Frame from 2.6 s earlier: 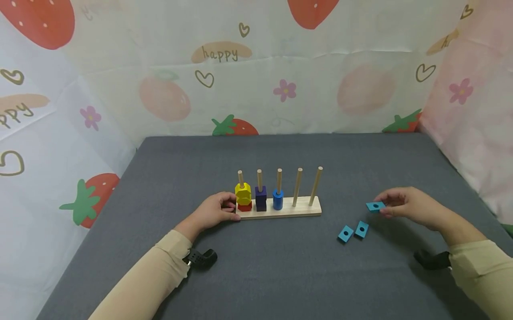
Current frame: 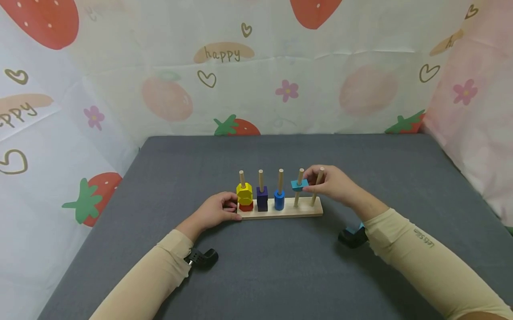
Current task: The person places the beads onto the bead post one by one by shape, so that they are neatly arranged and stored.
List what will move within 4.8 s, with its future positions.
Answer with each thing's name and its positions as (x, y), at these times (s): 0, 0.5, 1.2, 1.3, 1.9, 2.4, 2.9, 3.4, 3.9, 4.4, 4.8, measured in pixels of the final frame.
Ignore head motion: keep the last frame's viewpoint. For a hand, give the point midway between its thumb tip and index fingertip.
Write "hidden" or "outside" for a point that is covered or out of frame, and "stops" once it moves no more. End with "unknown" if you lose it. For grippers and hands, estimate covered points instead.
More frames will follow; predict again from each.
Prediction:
teal rectangular bead: (299, 185) (297, 198) (296, 204) stops
teal rectangular bead: (345, 233) (345, 233) (345, 233) (345, 233) (345, 233) (345, 231) (342, 228) (339, 217) (342, 177) (327, 150) (307, 162)
right hand: (297, 184) (295, 196) (295, 202) (295, 201) (323, 203) (332, 222) (332, 223) (332, 213) (334, 177) (322, 153) (304, 162)

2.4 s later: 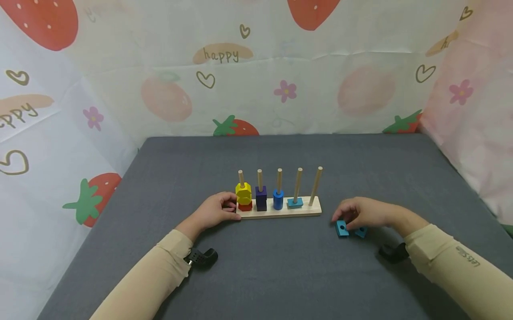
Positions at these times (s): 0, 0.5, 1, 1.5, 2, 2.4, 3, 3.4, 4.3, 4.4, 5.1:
teal rectangular bead: (342, 229) (339, 226) (337, 215) (339, 177) (324, 150) (305, 161) (299, 168) (299, 174) (295, 197) stops
right hand: (331, 221) (330, 222) (331, 212) (332, 176) (320, 152) (302, 162) (297, 171) (296, 175) (293, 195) (293, 196) (309, 195)

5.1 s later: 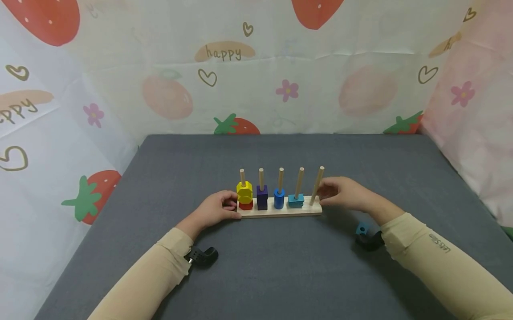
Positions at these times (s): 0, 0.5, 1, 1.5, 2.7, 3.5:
teal rectangular bead: (362, 228) (362, 228) (363, 230) (361, 217) (305, 162) (302, 170)
right hand: (310, 195) (343, 211) (352, 225) (350, 213) (300, 163) (298, 172)

